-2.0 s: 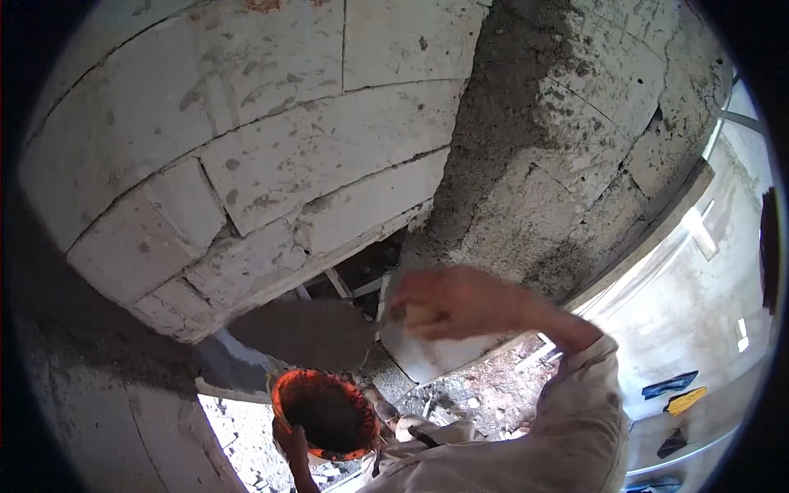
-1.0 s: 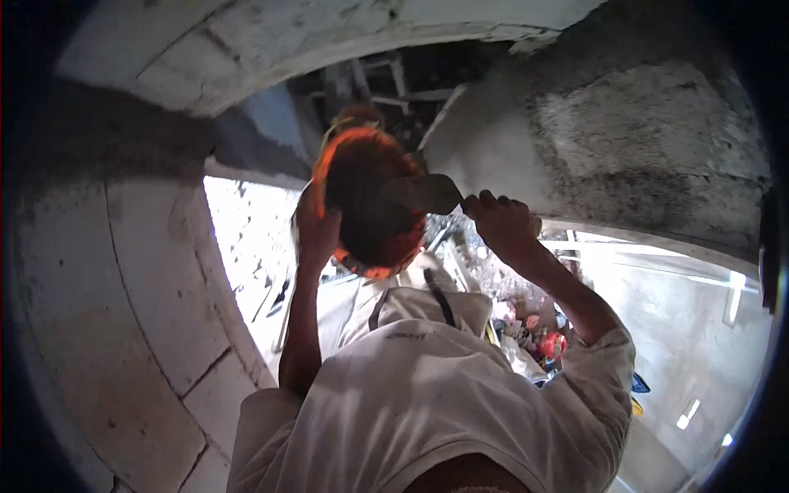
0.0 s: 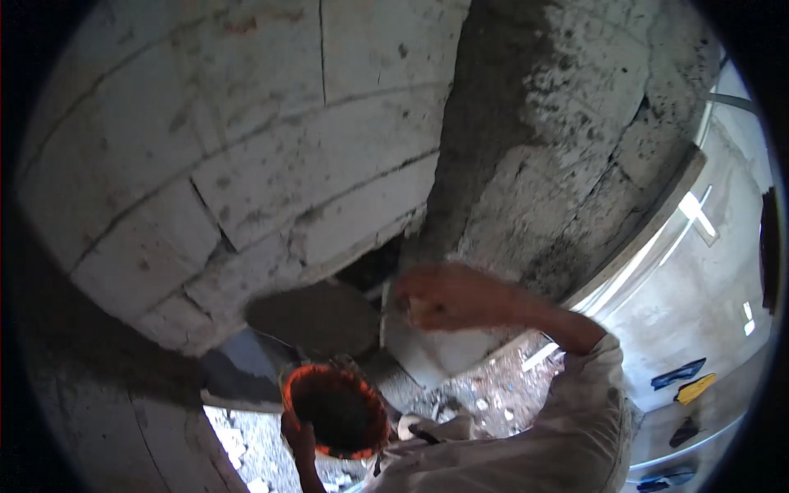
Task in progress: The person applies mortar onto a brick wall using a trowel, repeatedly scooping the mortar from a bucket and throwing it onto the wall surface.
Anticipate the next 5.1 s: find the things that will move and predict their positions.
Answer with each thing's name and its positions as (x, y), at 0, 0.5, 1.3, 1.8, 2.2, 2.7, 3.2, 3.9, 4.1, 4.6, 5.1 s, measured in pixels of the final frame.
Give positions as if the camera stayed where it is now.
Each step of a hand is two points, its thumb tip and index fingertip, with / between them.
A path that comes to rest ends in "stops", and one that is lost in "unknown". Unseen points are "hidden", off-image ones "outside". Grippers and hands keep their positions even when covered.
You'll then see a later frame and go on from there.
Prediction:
orange mortar bucket: (334, 410) (313, 413) (336, 363) (346, 377) (335, 402) (309, 403) (334, 399) (354, 368) (355, 375) (335, 390) (304, 398)
wooden-handled trowel: (345, 318) (496, 23) (400, 351) (383, 394) (347, 332) outside (525, 230) (383, 385) (392, 391) (367, 372) outside
left hand: (308, 414)/(297, 408) (289, 426)/(269, 417) (314, 370)/(301, 350) (321, 381)/(312, 359) (305, 403)/(295, 389) (282, 417)/(264, 405) (300, 404)/(288, 399) (331, 368)/(320, 343) (329, 378)/(319, 356) (309, 388)/(301, 373) (280, 415)/(259, 399)
right hand: (412, 317)/(405, 293) (533, 35)/(523, 36) (424, 355)/(417, 348) (400, 394)/(398, 387) (396, 332)/(388, 319) outside (521, 249)/(523, 241) (396, 391)/(398, 385) (409, 395)/(406, 389) (404, 372)/(403, 363) outside

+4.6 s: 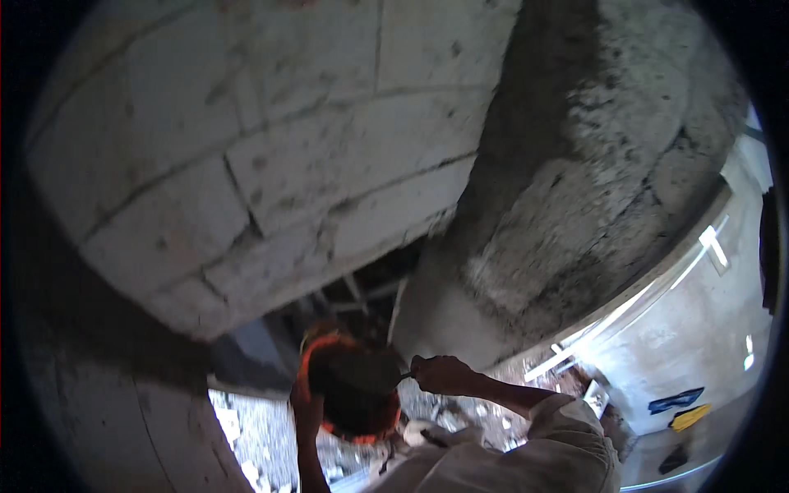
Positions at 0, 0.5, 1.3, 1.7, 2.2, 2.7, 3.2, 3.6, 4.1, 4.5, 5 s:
orange mortar bucket: (349, 387) (313, 391) (338, 380) (360, 370) (360, 383) (317, 381) (302, 367) (338, 373) (340, 388) (308, 407) (313, 408)
wooden-handled trowel: (385, 372) hidden (407, 358) (393, 363) (382, 393) (343, 49) hidden (568, 183) (573, 18) (563, 14) (581, 13)
left hand: (323, 383)/(315, 367) (287, 406)/(266, 388) (310, 394)/(295, 370) (343, 371)/(326, 349) (327, 384)/(319, 373) (304, 393)/(282, 374) (301, 389)/(278, 380) (310, 384)/(290, 374) (314, 402)/(296, 397) (303, 411)/(290, 409) (300, 428)/(289, 425)
right hand: (423, 376)/(422, 366) outside (441, 375)/(434, 363) (408, 366)/(407, 363) (403, 397)/(403, 385) (472, 77)/(448, 54) (672, 24)/(669, 15) (587, 202)/(589, 202) (570, 18)/(570, 31) (572, 18)/(574, 29) (567, 20)/(568, 25)

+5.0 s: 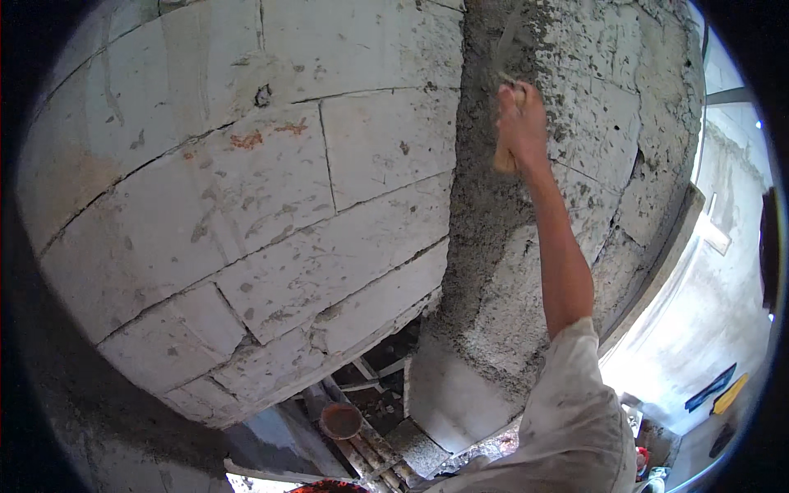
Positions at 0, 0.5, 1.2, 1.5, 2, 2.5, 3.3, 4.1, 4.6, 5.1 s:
orange mortar bucket: (330, 488) outside outside outside outside outside (379, 458) (364, 479) outside outside
wooden-handled trowel: (504, 74) (471, 218) (493, 161) (460, 172) (464, 228) (434, 417) (408, 465) (398, 468) (413, 398) (464, 385)
left hand: outside outside/(313, 492) outside outside outside outside (362, 469)/(352, 467) outside outside outside
right hand: (492, 88)/(496, 91) (475, 245)/(476, 222) (482, 185)/(489, 166) (461, 191)/(463, 175) (470, 257)/(473, 235) (443, 440)/(446, 428) (418, 472)/(419, 467) (422, 468)/(421, 463) (433, 396)/(432, 397) (480, 392)/(471, 381)

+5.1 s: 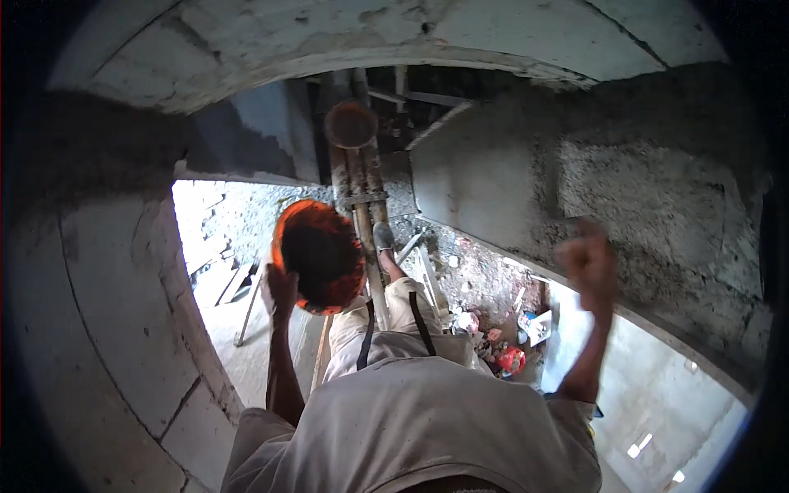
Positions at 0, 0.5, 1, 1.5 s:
orange mortar bucket: (318, 256) (361, 235) (360, 225) (358, 200)
wooden-handled trowel: (561, 222) (387, 257) (378, 220) (376, 198)
left hand: (293, 270)/(281, 272) (327, 249)/(318, 252) (339, 224)/(330, 225) (338, 199)/(333, 199)
right hand: (569, 249)/(572, 226) (414, 252)/(422, 229) (405, 198)/(406, 205) (395, 182)/(391, 185)

